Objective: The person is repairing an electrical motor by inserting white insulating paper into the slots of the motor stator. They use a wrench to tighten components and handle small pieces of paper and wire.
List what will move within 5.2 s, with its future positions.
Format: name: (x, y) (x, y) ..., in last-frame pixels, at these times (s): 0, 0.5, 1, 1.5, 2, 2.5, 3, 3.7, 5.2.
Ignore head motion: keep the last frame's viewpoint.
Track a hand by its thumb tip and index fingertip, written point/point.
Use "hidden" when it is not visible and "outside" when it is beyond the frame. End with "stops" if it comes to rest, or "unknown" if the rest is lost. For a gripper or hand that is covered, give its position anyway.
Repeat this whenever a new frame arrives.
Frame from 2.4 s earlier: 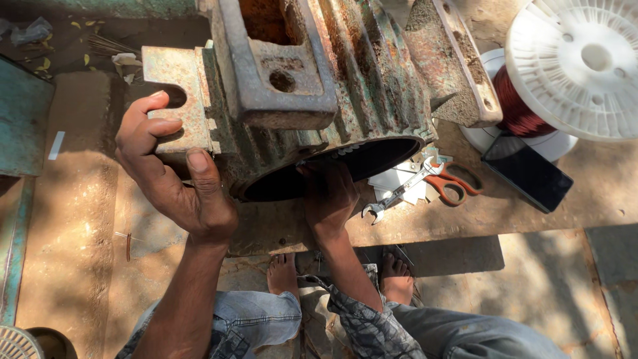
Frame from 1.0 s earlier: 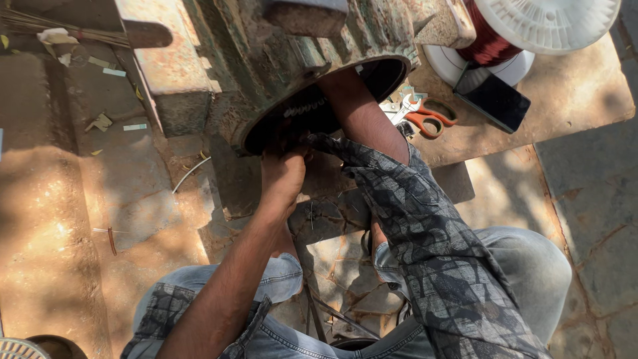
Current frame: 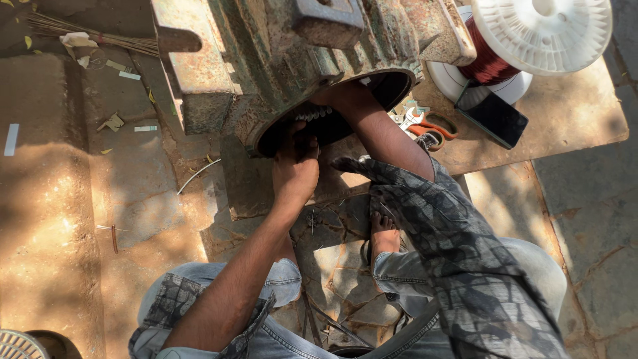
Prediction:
white insulating paper strip: hidden hidden (364, 135) (371, 135) (359, 194) (346, 192) (355, 190) (357, 189) (356, 184)
left hand: (313, 140)/(301, 125) (334, 172)/(324, 161) (342, 187)/(335, 172) (343, 182)/(337, 170) (353, 178)/(353, 160) (345, 170)/(345, 160) (345, 171)/(349, 161) (352, 174)/(355, 168) (352, 175)/(349, 168)
right hand: (315, 82)/(318, 71) (416, 161)/(409, 135) (380, 153)/(379, 144) (387, 160)/(379, 142) (372, 179)/(370, 158) (355, 173)/(355, 162) (362, 173)/(360, 160) (365, 174)/(366, 169) (368, 172)/(369, 167)

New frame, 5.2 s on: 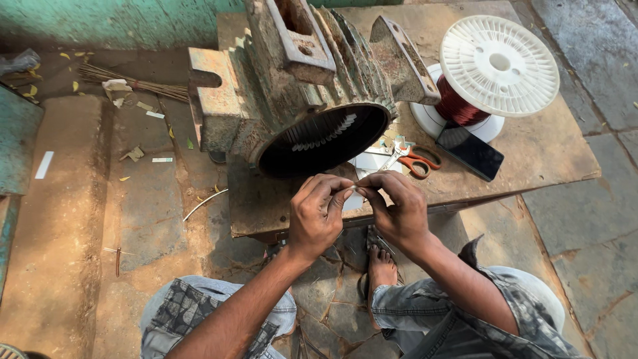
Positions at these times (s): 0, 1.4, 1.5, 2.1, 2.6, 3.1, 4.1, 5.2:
white insulating paper strip: (353, 198) (348, 207) (348, 207) (349, 207) (349, 206) (350, 207) (353, 204) (310, 203)
left hand: (348, 189)/(346, 183) (346, 188)/(345, 177) (346, 190)/(346, 180) (345, 190)/(346, 183) (344, 188)/(346, 184) (345, 188)/(345, 185) (349, 192)/(349, 188) (316, 188)/(306, 186)
right hand: (362, 187)/(363, 182) (361, 192)/(361, 176) (361, 190)/(361, 180) (356, 195)/(356, 182) (356, 192)/(356, 183) (359, 190)/(357, 185) (362, 194)/(364, 184) (385, 169)/(377, 160)

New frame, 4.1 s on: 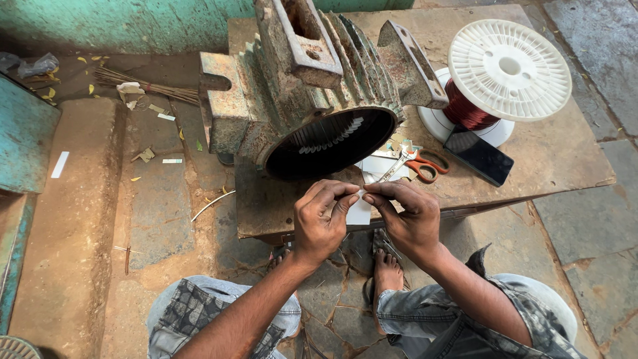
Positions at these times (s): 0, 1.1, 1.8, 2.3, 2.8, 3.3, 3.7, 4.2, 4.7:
steel open-ended wrench: (393, 170) (393, 170) (393, 172) (375, 214) (363, 198) (364, 201) (368, 213) (365, 195) (373, 192)
white insulating paper strip: (359, 207) (316, 207) (324, 210) (329, 211) (330, 211) (332, 212) (327, 201) (335, 206) (335, 207)
left hand: (355, 196)/(355, 192) (323, 192)/(313, 190) (323, 207)/(320, 215) (334, 200)/(317, 207) (335, 200)/(320, 211) (335, 199)/(319, 207) (330, 201)/(317, 210) (339, 205)/(325, 212) (337, 211)/(318, 206)
right hand: (368, 197)/(369, 188) (391, 175)/(384, 165) (399, 165)/(382, 158) (352, 213)/(352, 202) (340, 216)/(344, 199) (339, 219)/(347, 213) (339, 220)/(346, 208) (343, 218)/(351, 212) (342, 207)/(350, 202)

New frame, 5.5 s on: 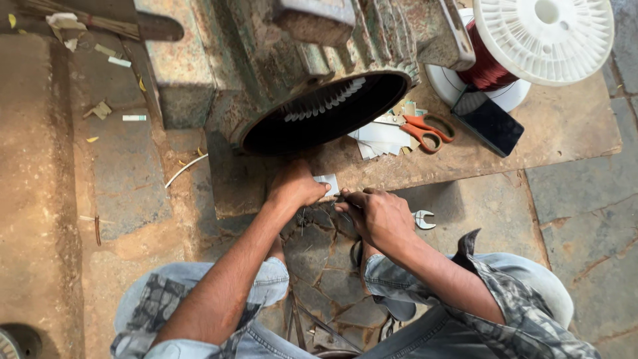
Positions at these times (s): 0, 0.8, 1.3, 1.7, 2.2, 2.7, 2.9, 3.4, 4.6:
steel open-ended wrench: (385, 209) (388, 213) (381, 200) (386, 210) (386, 221) hidden hidden hidden (405, 200)
white insulating paper strip: (325, 185) (330, 186) (326, 182) (329, 186) (329, 191) (330, 177) (323, 174) (324, 176) (310, 179)
left hand: (326, 188)/(307, 183) (331, 188)/(310, 181) (341, 189)/(312, 184) (336, 189)/(311, 180) (332, 191)/(312, 179) (330, 180)/(313, 168) (321, 175)/(313, 162) (325, 173)/(319, 152) (318, 176)/(304, 178)
right hand: (339, 209)/(346, 199) (338, 204)/(345, 192) (339, 197)/(347, 186) (337, 205)/(346, 192) (346, 216)/(352, 206) (321, 267)/(342, 259) (329, 273)/(346, 270) (342, 250)/(352, 248) (360, 206)/(367, 195)

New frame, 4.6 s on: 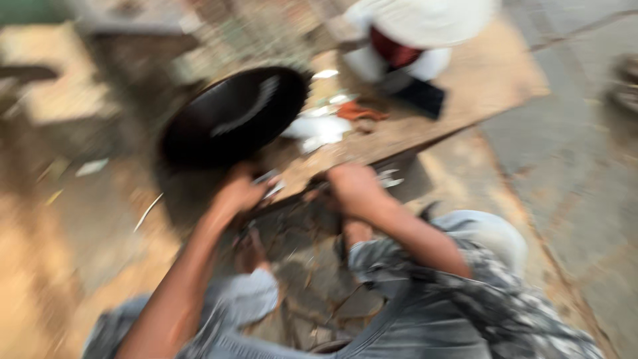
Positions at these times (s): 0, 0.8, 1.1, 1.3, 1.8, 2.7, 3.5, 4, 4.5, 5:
steel open-ended wrench: (357, 182) (324, 200) (325, 200) (325, 204) (326, 204) (320, 188) (321, 197) (317, 190) (326, 195) (317, 135)
white insulating paper strip: (269, 184) (284, 199) (286, 197) (286, 196) (280, 197) (279, 192) (277, 194) (277, 191) (279, 185) (269, 178)
left hand: (276, 180)/(265, 185) (290, 190)/(268, 196) (292, 190)/(270, 194) (292, 190)/(272, 192) (281, 196)/(259, 199) (278, 192)/(261, 191) (282, 191)/(259, 194) (281, 190)/(260, 187) (279, 185)/(256, 179) (273, 179)/(259, 168)
right hand: (316, 197)/(321, 185) (284, 213)/(294, 199) (286, 217)/(295, 202) (286, 215)/(295, 200) (284, 212)/(297, 203) (281, 193)/(299, 188) (279, 202)/(288, 189) (277, 194)/(289, 185) (286, 206)/(292, 191) (298, 155)/(304, 142)

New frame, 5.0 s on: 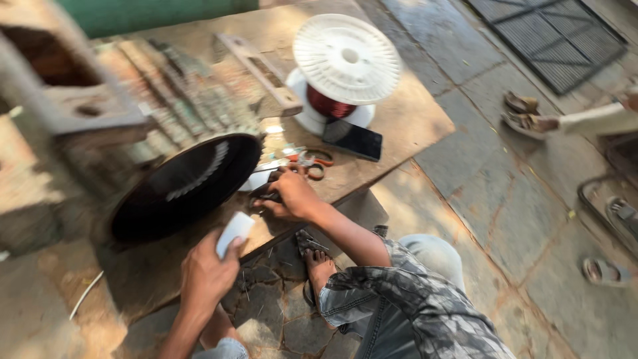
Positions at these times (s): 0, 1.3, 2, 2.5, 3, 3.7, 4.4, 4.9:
steel open-ended wrench: (275, 187) (290, 174) stops
white insulating paper strip: (234, 234) (250, 223) (219, 217) (213, 199) (196, 194) (195, 200) (193, 194) (195, 192)
left hand: (239, 235)/(223, 226) (232, 225)/(238, 215) (216, 216)/(216, 210) (39, 205)/(0, 182) (90, 171)/(61, 156) (91, 180)/(53, 165) (97, 171)/(58, 159) (102, 167)/(64, 153)
right hand: (260, 208)/(264, 196) (245, 230)/(243, 219) (231, 226)/(229, 217) (216, 206)/(220, 198) (204, 198)/(207, 193) (197, 202)/(202, 196) (200, 200)/(199, 199) (203, 195)/(204, 193)

